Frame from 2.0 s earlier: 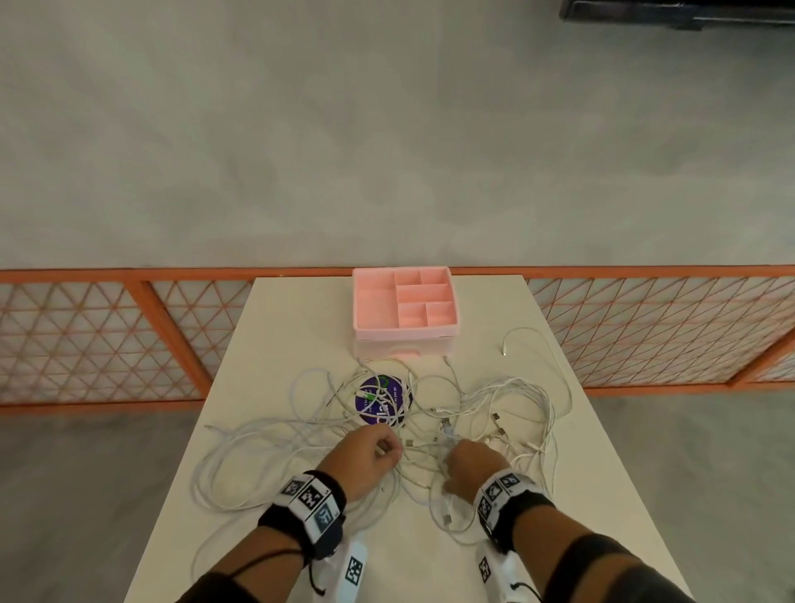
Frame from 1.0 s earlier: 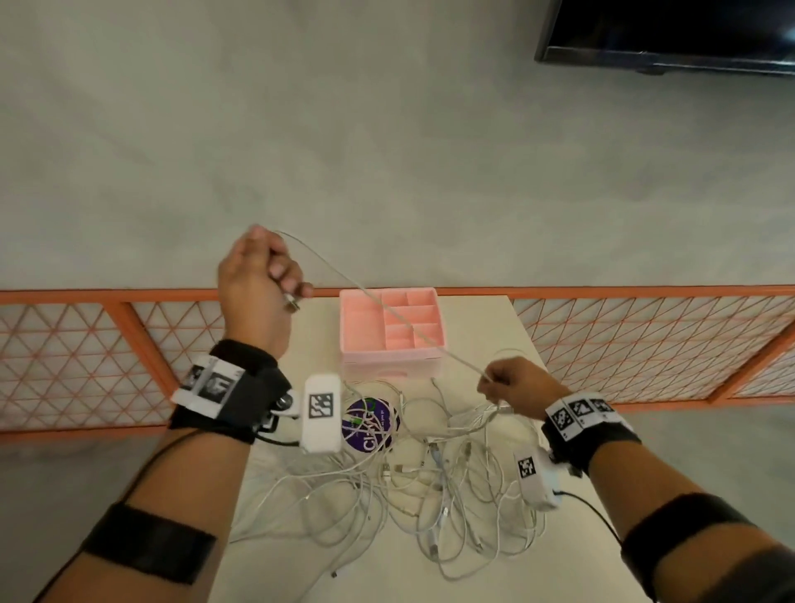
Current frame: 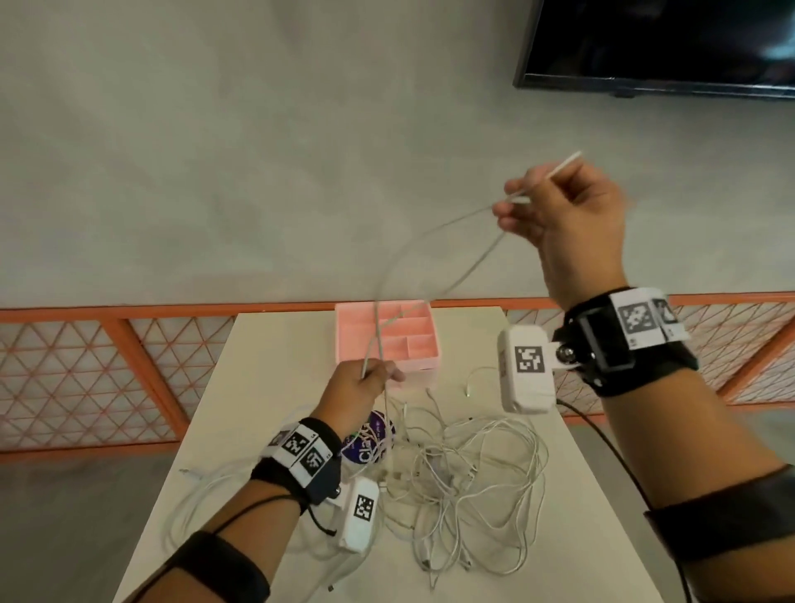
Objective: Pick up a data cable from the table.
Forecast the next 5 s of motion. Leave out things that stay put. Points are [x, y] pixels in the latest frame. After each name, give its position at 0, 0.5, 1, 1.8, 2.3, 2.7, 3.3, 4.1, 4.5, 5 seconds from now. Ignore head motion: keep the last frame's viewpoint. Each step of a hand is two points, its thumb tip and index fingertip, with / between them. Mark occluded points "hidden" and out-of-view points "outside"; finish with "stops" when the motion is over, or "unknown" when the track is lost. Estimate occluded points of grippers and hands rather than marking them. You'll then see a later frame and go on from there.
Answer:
white data cable: [416, 242] [383, 259] [434, 422] [392, 354] [373, 362] [385, 373] [423, 358] [369, 385] [341, 408] [376, 444]
left hand: [387, 362]/[402, 381] [377, 328]/[392, 349] [357, 385]/[374, 395] [385, 356]/[390, 379] [355, 329]/[361, 339] [362, 321]/[384, 338] [276, 312]/[300, 328] [370, 372]/[387, 396] [338, 396]/[353, 417] [375, 436]/[389, 461]
right hand: [528, 178]/[528, 180] [390, 401]/[391, 410] [529, 364]/[518, 366] [388, 370]/[375, 344] [381, 352]/[382, 384] [389, 377]/[392, 404] [565, 333]/[548, 333] [472, 435]/[456, 432] [454, 456]/[480, 489] [476, 467]/[476, 468]

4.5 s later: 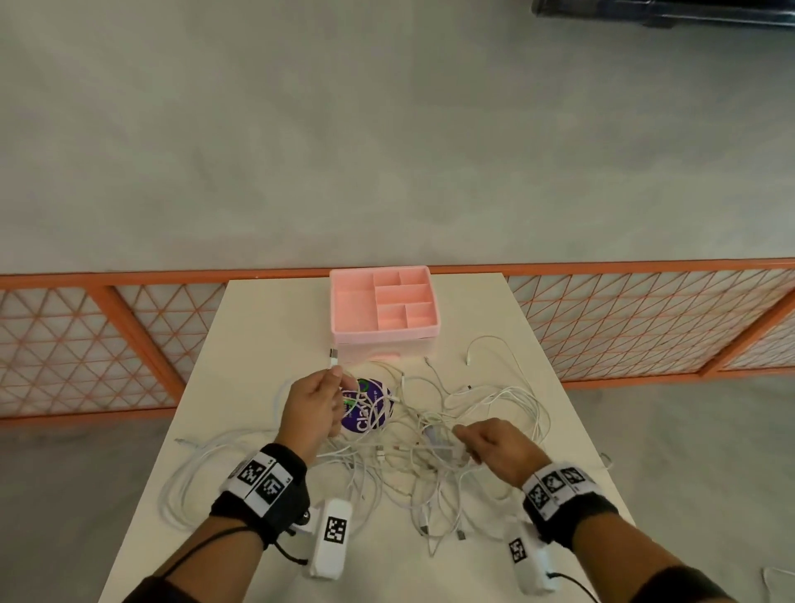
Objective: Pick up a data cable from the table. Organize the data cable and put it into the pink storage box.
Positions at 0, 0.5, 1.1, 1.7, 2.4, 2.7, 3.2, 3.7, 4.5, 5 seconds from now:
white data cable: [337, 379] [374, 415] [379, 403] [384, 397] [333, 369] [321, 367] [295, 358] [331, 372] [381, 367] [380, 353]
white data cable: hidden [472, 445] [435, 419] [402, 380] [396, 409] [412, 390] [395, 400] [424, 345] [432, 380] [423, 353]
left hand: [334, 368]/[349, 389] [373, 407]/[387, 432] [384, 401]/[401, 405] [390, 385]/[406, 400] [301, 302]/[323, 315] [305, 305]/[326, 318] [254, 288]/[276, 295] [328, 311]/[343, 324] [404, 328]/[391, 348] [407, 298]/[400, 321]
right hand: [455, 427]/[480, 459] [476, 437]/[476, 438] [436, 407]/[437, 407] [392, 359]/[400, 365] [434, 438]/[438, 446] [426, 390]/[420, 393] [463, 440]/[462, 448] [446, 338]/[443, 340] [445, 357]/[428, 341] [427, 392]/[429, 389]

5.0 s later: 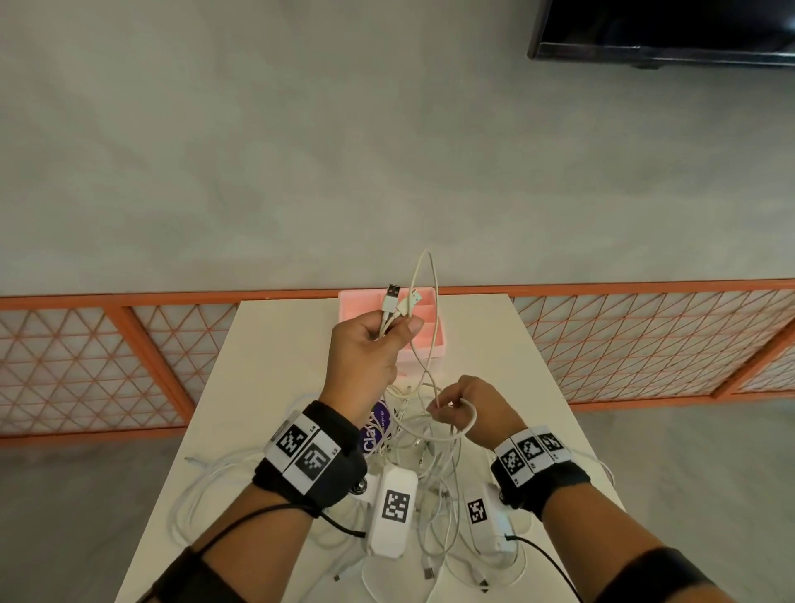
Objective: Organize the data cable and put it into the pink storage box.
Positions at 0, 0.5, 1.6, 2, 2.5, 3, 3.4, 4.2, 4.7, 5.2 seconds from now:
white data cable: [388, 373] [408, 401] [315, 432] [370, 436] [360, 416] [403, 461] [439, 494] [355, 496] [358, 489] [361, 485]
white data cable: [429, 373] [452, 301] hidden hidden hidden hidden hidden hidden hidden hidden
left hand: [413, 320]/[407, 342] [431, 372]/[427, 372] [299, 363]/[307, 385] [369, 372]/[377, 395] [304, 353]/[324, 369] [324, 389]/[323, 412] [326, 420]/[323, 444] [360, 443]/[363, 462] [367, 438]/[373, 449] [372, 437]/[378, 447]
right hand: [433, 412]/[435, 409] [435, 338]/[433, 349] [632, 473]/[648, 456] [482, 407]/[486, 389] [395, 438]/[404, 459] [516, 450]/[535, 470] [592, 477]/[607, 491] [461, 486]/[462, 491] [461, 467]/[458, 471] [469, 430]/[468, 429]

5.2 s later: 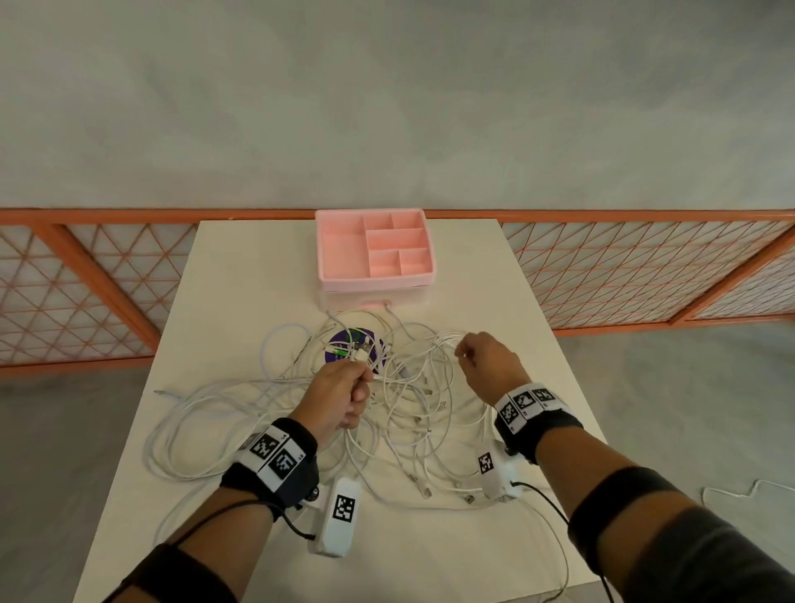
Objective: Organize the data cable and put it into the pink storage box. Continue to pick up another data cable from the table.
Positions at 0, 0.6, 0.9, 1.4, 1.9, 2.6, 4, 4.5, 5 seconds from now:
white data cable: [352, 416] [357, 418] [362, 409] [367, 383] [357, 367] [318, 353] [339, 337] [358, 357] [322, 374]
white data cable: hidden hidden [431, 407] [425, 249] [380, 371] [408, 390] [461, 280] [391, 264] [480, 287]
left hand: [362, 368]/[369, 378] [369, 371]/[378, 385] [371, 358]/[381, 371] [367, 333]/[377, 342] [339, 310]/[349, 320] [276, 279]/[295, 295] [349, 272]/[349, 272] [383, 309]/[381, 309] [327, 308]/[340, 321]
right hand: [461, 359]/[459, 358] [459, 444]/[455, 435] [438, 410]/[448, 407] [431, 286]/[435, 280] [390, 362]/[396, 357] [477, 429]/[484, 432] [500, 307]/[462, 284] [412, 243]/[406, 257] [510, 182]/[502, 187]

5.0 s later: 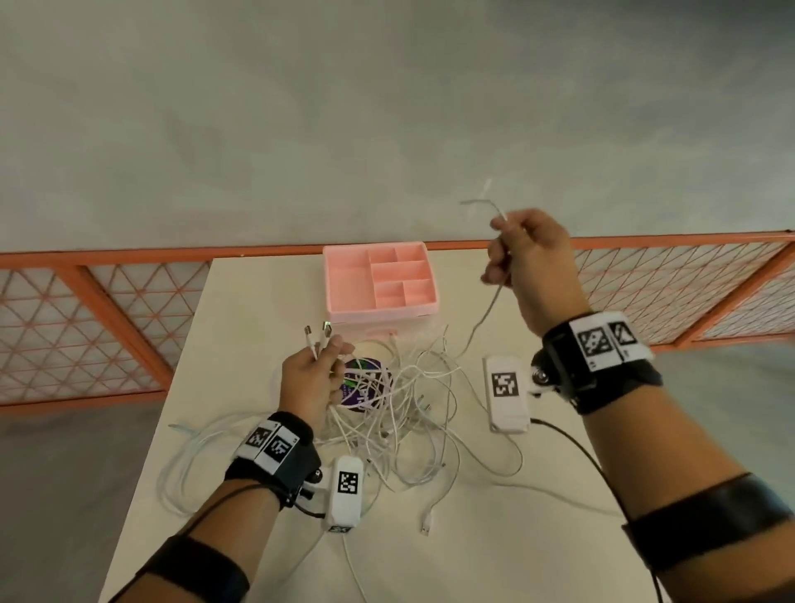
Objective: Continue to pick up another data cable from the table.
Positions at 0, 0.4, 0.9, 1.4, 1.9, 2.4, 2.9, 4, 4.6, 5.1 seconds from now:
white data cable: [333, 404] [313, 394] [404, 366] [402, 359] [452, 423] [391, 428] [398, 437] [384, 465] [379, 455] [376, 439]
white data cable: [482, 317] [492, 373] hidden hidden hidden hidden hidden hidden hidden hidden
white data cable: hidden hidden hidden hidden hidden hidden hidden hidden [477, 466] [471, 411]
left hand: [337, 340]/[350, 353] [288, 318]/[301, 339] [396, 301]/[404, 312] [274, 283]/[280, 288] [355, 375]/[367, 378] [384, 384]/[401, 390] [400, 403]/[413, 402] [384, 379]/[380, 406] [373, 370]/[377, 396] [372, 369]/[366, 382]
right hand: [504, 222]/[497, 227] [600, 344]/[593, 351] [423, 352]/[417, 349] [503, 387]/[524, 414] [624, 406]/[630, 415] [467, 366]/[460, 355] [389, 369]/[372, 356] [497, 504]/[479, 500] [477, 500]/[478, 486] [471, 387]/[478, 396]

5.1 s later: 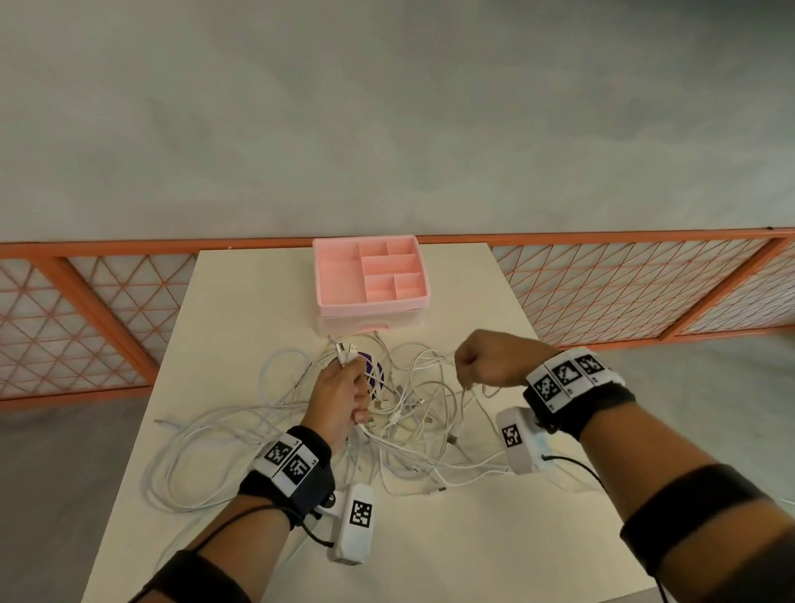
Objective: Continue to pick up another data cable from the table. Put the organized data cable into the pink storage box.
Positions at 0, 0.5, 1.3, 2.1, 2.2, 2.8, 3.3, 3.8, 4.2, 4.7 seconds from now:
white data cable: [366, 433] [372, 418] [380, 420] [372, 430] [361, 426] [369, 400] [357, 371] [361, 368] [368, 372] [355, 389]
white data cable: [461, 404] [379, 374] [375, 379] hidden hidden hidden [409, 372] [466, 320] [466, 313] [425, 303]
left hand: [363, 363]/[356, 376] [361, 362]/[367, 368] [379, 381]/[392, 390] [372, 364]/[371, 384] [351, 354]/[349, 377] [342, 320]/[342, 349] [322, 290]/[326, 319] [359, 286]/[360, 297] [379, 291]/[390, 296] [369, 321]/[374, 328]
right hand: [461, 381]/[468, 389] [390, 363]/[388, 372] [371, 356]/[357, 334] [389, 346]/[384, 331] [439, 341]/[440, 349] [451, 366]/[461, 378] [443, 380]/[436, 377] [453, 296]/[433, 290] [443, 265]/[413, 242] [479, 328]/[464, 294]

